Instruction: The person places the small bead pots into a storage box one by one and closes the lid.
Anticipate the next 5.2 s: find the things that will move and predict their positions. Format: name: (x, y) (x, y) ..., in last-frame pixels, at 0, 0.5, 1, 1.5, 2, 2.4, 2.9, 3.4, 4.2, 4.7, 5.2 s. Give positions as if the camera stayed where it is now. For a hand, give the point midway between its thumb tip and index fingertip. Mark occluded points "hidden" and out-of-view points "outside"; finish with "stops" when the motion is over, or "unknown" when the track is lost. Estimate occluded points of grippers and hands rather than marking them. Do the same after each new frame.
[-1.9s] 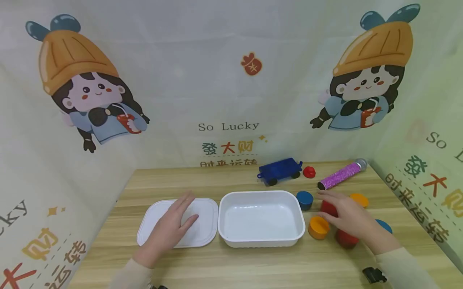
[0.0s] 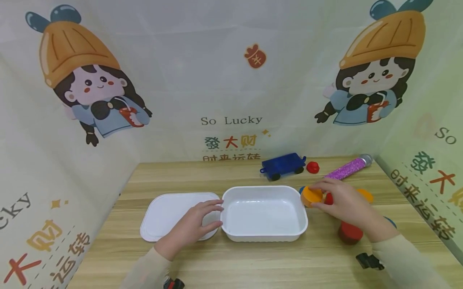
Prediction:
round orange bead pot: (312, 197) (275, 198) (253, 200) (239, 204) stops
round red bead pot: (350, 233) (350, 233) (350, 233) (350, 233) (350, 233) (350, 233) (350, 233) (350, 232) (351, 230) (350, 231) (339, 227)
right hand: (298, 194) (265, 195) (244, 197) (232, 201) (230, 201) (238, 202) (265, 205) (297, 205) (336, 224) (336, 228) (325, 224)

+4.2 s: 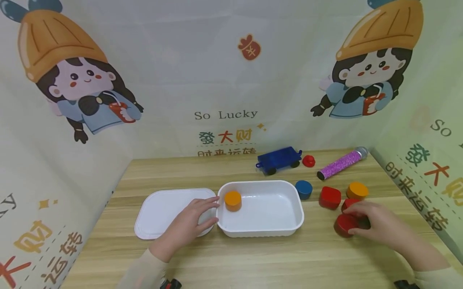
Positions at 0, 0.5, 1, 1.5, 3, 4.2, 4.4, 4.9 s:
round red bead pot: (347, 225) (346, 226) (335, 222) (317, 208) (234, 219) (231, 221) stops
right hand: (331, 219) (331, 222) (320, 219) (305, 204) (229, 217) (250, 205) (265, 203) (297, 201)

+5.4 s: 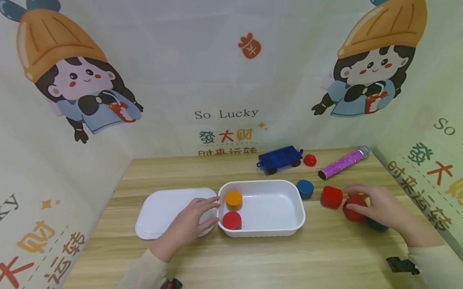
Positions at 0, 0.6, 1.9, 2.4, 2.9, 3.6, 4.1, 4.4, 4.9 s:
square red bead pot: (354, 209) (356, 209) (330, 197) (290, 196) (266, 198) (251, 200) stops
right hand: (330, 196) (340, 205) (315, 194) (280, 193) (256, 196) (244, 197) (246, 195) (257, 190) (279, 182)

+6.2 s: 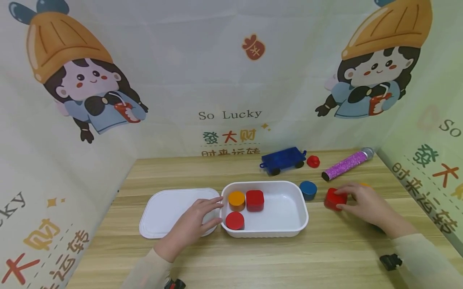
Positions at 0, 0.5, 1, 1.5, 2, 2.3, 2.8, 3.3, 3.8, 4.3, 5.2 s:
square red bead pot: (335, 199) (331, 192) (316, 188) (290, 198) (268, 212) (260, 219) (254, 220) stops
right hand: (322, 196) (318, 190) (305, 188) (280, 198) (261, 210) (254, 216) (249, 217) (252, 213) (279, 187) (296, 185) (298, 188)

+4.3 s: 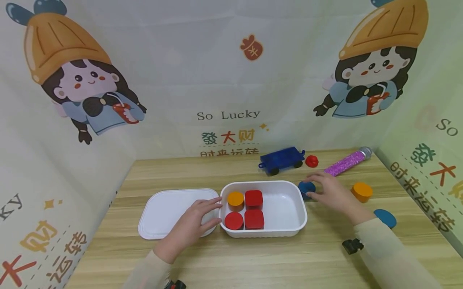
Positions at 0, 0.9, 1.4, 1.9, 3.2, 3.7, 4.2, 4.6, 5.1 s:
round blue bead pot: (307, 189) (308, 189) (313, 186) (305, 182) (274, 199) stops
right hand: (295, 185) (296, 188) (301, 185) (294, 182) (265, 196) (264, 196) (288, 183) (312, 184) (334, 183)

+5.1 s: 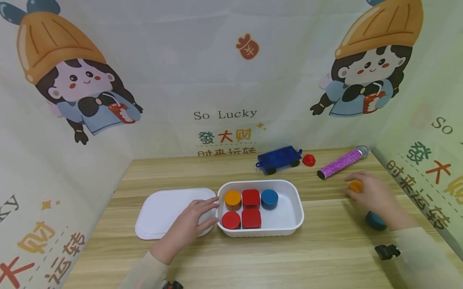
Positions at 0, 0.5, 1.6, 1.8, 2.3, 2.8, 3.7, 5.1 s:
round orange bead pot: (355, 188) (357, 191) (337, 190) (327, 188) (294, 197) (276, 214) (271, 218) (271, 218)
right hand: (331, 182) (342, 184) (322, 187) (314, 186) (286, 195) (268, 211) (264, 213) (345, 203)

